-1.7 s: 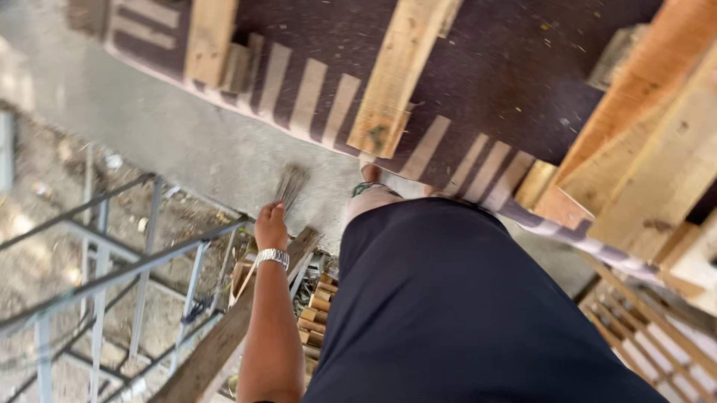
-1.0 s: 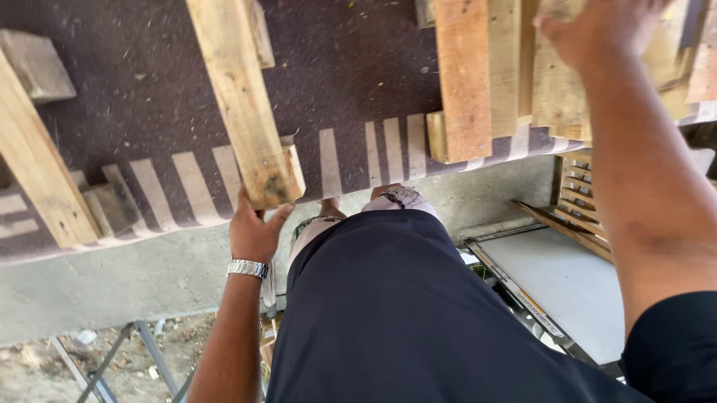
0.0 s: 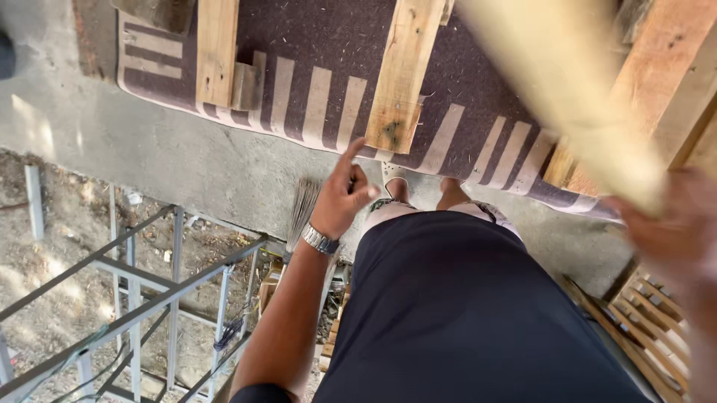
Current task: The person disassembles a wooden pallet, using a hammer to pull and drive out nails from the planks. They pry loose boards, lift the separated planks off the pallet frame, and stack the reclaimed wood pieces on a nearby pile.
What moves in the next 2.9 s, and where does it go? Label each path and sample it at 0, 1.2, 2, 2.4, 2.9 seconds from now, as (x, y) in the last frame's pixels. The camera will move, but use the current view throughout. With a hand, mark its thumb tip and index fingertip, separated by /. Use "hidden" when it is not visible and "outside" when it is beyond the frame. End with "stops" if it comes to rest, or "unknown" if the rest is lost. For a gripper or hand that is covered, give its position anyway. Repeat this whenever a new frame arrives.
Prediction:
long yellowish plank with a dark knot: (560, 78) (406, 160) (401, 162) (399, 160) (398, 153)
left hand: (379, 191)/(358, 141) (345, 136)/(347, 151) (347, 135)/(352, 150) (350, 133)/(355, 160) (350, 127)/(354, 146)
right hand: (591, 203)/(609, 194) (569, 207)/(609, 188) (563, 206)/(612, 178) (574, 201)/(646, 171) (570, 200)/(663, 151)

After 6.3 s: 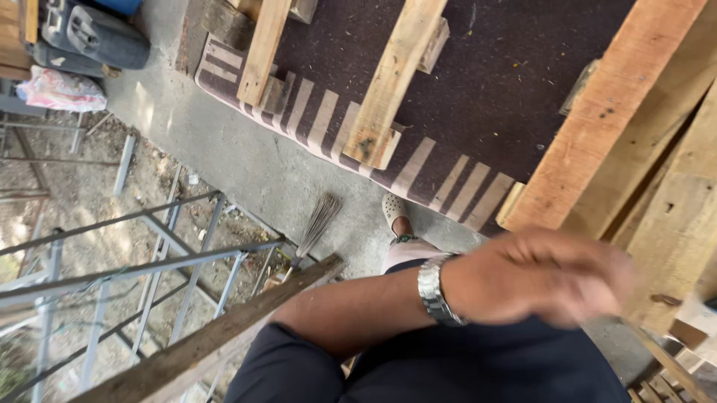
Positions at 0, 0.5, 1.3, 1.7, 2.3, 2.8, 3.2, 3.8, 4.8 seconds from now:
short pale plank with nail holes: hidden hidden (426, 50) (431, 105) (370, 71) (377, 80) (372, 76) (386, 60) (387, 70)
left hand: (578, 282)/(565, 315) (245, 88)/(224, 77) (258, 115)/(254, 114) (275, 78)/(279, 62) (363, 94)/(378, 97) (370, 76)/(376, 76) (364, 72)/(370, 72) (381, 42)/(392, 43) outside

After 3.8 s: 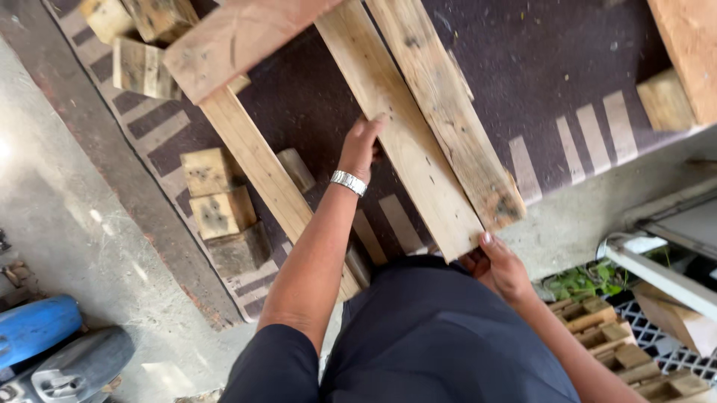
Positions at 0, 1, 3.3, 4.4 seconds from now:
short pale plank with nail holes: (398, 123) (403, 129) (398, 162) (395, 171)
left hand: (381, 115)/(377, 107) (312, 36)/(327, 11) unknown
right hand: (486, 232)/(466, 230) (482, 239)/(473, 230) (471, 267)/(473, 253) (426, 294)/(426, 299)

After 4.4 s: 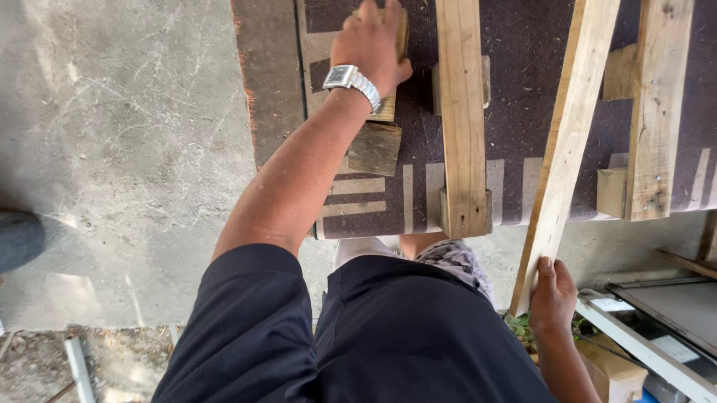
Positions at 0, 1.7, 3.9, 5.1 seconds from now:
short pale plank with nail holes: (569, 129) (415, 109) (414, 93) (408, 115)
wooden block with dark stains: (387, 39) (345, 49) stops
left hand: (406, 65)/outside outside outside outside
right hand: (547, 260)/(532, 268) (430, 243)/(443, 229) (426, 244)/(441, 227) (422, 240)/(433, 230)

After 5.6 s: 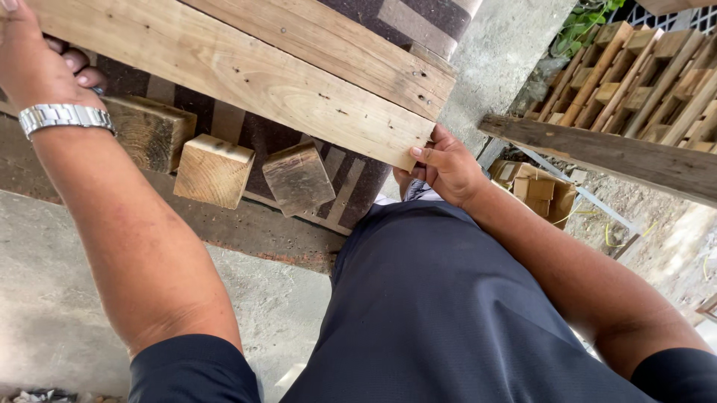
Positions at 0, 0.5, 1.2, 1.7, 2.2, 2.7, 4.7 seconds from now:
short pale plank with nail holes: (230, 76) (221, 63) (188, 75) (262, 37) outside outside outside
left hand: outside/(38, 26) outside/(42, 16) outside/(6, 18) outside (380, 101)/(350, 108) (425, 73)/(367, 103) (406, 67)/(366, 136)
right hand: (412, 150)/(406, 124) (413, 149)/(407, 125) (408, 167)/(404, 146) (448, 156)/(441, 137) (548, 40)/(538, 38) outside unknown

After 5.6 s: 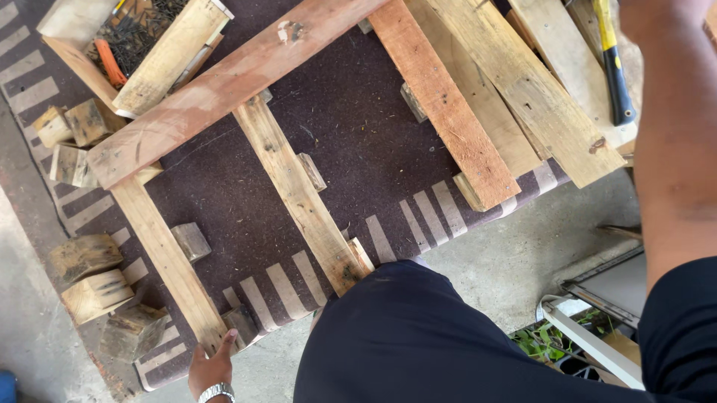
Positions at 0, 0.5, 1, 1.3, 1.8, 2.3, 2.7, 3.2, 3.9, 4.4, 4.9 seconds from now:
long yellowish plank with a dark knot: (515, 73) (501, 57) (340, 161) (356, 254) (351, 264) (366, 250) (360, 258) (384, 247) (352, 268) (354, 265) (363, 262)
left hand: (238, 327)/(196, 344) (233, 329)/(203, 353) (182, 358)/(196, 350) (186, 377)/(200, 361) (195, 364)/(195, 355) (210, 341)/(198, 345) (212, 357)/(204, 359) (210, 362)/(206, 360) stops

